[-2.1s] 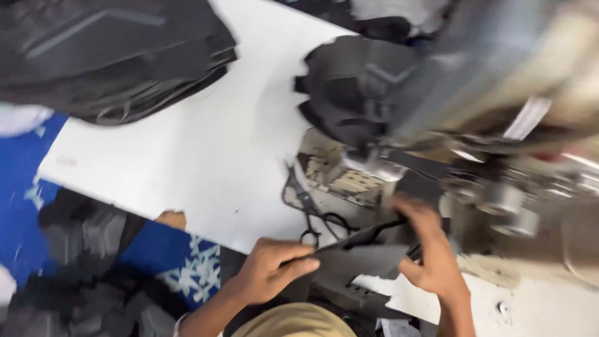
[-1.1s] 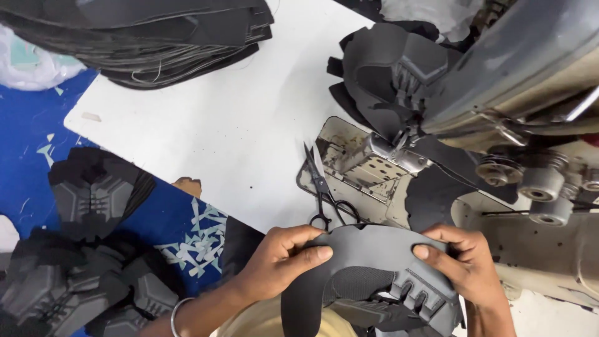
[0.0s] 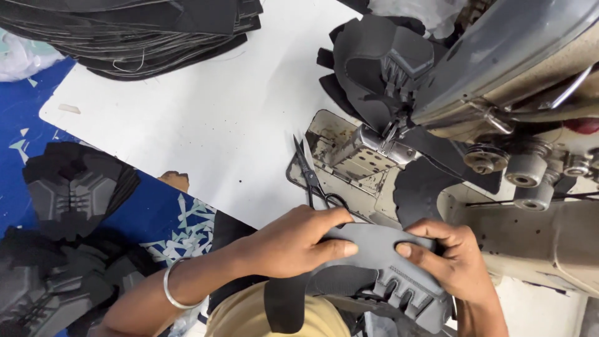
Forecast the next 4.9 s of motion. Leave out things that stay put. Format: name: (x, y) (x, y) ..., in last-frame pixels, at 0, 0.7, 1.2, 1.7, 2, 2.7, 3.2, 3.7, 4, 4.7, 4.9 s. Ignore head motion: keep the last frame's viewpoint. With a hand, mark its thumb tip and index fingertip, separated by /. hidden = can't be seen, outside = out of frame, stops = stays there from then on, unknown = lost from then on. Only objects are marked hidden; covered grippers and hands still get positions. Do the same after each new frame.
black and grey shoe upper: (367, 273) (365, 249) (349, 193) (357, 197) (371, 182) (400, 178) (398, 169) (425, 163) stops
black and grey shoe upper: (379, 70) (379, 70) (379, 70) (379, 70) (379, 70) (379, 70) (379, 70) (317, 91) (320, 102) (316, 92) (257, 98)
black-handled scissors: (312, 180) (312, 180) hidden hidden hidden hidden hidden (303, 214) (325, 212) (339, 177) (337, 187)
left hand: (347, 247)/(347, 228) (351, 226)/(378, 212) (348, 153)/(366, 143) (352, 148)/(368, 138) (359, 143)/(375, 130) (366, 150)/(373, 132) (366, 152)/(374, 135) (322, 138)/(311, 103) (323, 163)/(319, 123) (300, 141)/(297, 129) (247, 153)/(257, 120)
right hand: (403, 248)/(404, 244) (393, 232)/(394, 218) (410, 154)/(418, 143) (423, 157)/(428, 150) (371, 223)/(420, 200) (418, 209)/(391, 177) (428, 204)/(414, 168) (314, 228)/(334, 205) (337, 235)/(342, 214) (336, 190)/(350, 175) (353, 213)/(364, 199)

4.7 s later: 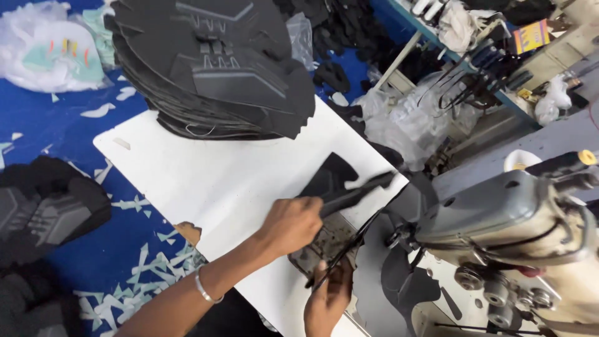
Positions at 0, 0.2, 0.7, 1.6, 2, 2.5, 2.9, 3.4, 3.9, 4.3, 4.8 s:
black and grey shoe upper: (337, 192) (316, 191) (366, 291) outside outside (324, 336) (322, 335) (320, 319) outside outside (328, 335)
black-handled scissors: (339, 257) (319, 265) (325, 250) stops
left hand: (312, 222)/(312, 213) (285, 224)/(298, 202) (345, 286)/(346, 255) (352, 305)/(343, 312) (339, 303)/(346, 309) (327, 298)/(334, 306) (328, 292)/(339, 296) (314, 283)/(312, 289) outside outside (322, 330)/(309, 328)
right hand: (320, 268)/(332, 257) (321, 294)/(332, 282) (364, 297)/(372, 276) (371, 318)/(359, 312) (362, 317)/(351, 305) (366, 310)/(351, 303) (369, 305)/(357, 299) (370, 315)/(361, 285) outside/(357, 329) outside (340, 334)/(336, 313)

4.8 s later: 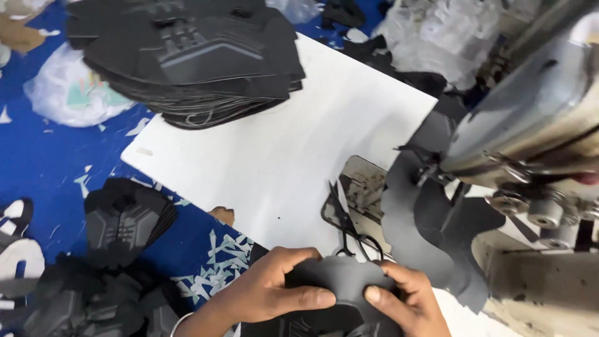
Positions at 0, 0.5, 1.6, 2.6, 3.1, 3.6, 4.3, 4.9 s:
black and grey shoe upper: (435, 211) (435, 211) (400, 219) (406, 208) (410, 211) (405, 209) (406, 214) (410, 214)
black and grey shoe upper: (332, 300) (304, 288) hidden hidden hidden hidden hidden hidden
left hand: (326, 294)/(321, 293) (279, 250)/(274, 231) (373, 202)/(381, 197) (383, 210)/(382, 189) (383, 221)/(383, 200) (380, 215)/(382, 197) (367, 222)/(382, 203) (374, 225)/(383, 213)
right hand: (370, 295)/(365, 275) (349, 302)/(357, 286) (430, 278)/(401, 225) (437, 261)/(406, 210) (434, 257)/(407, 203) (430, 259)/(411, 207) (410, 269)/(416, 213) (422, 272)/(417, 211)

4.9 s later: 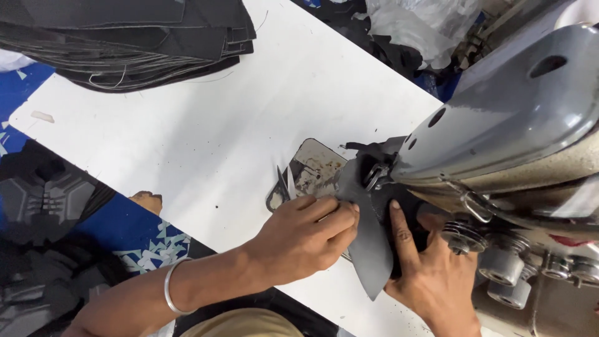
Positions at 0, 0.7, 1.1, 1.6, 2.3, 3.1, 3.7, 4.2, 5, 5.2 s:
black and grey shoe upper: (384, 213) (387, 215) (381, 217) (388, 224) (395, 235) (390, 249) (384, 246) (378, 247) (392, 227) (389, 223)
left hand: (339, 228)/(350, 214) (338, 224)/(350, 206) (332, 227)/(340, 218) (327, 221)/(337, 209) (325, 214)/(340, 197) (332, 206)/(334, 187) (330, 207)/(328, 175) (326, 210)/(333, 186) (345, 184)/(356, 171) (349, 186)/(358, 171)
right hand: (395, 269)/(395, 205) (369, 273)/(390, 205) (340, 254)/(387, 206) (316, 247)/(386, 208) (306, 238)/(389, 208) (361, 261)/(386, 236) (356, 259)/(383, 232) (354, 259)/(380, 233) (385, 230)/(403, 207) (399, 221)/(412, 196)

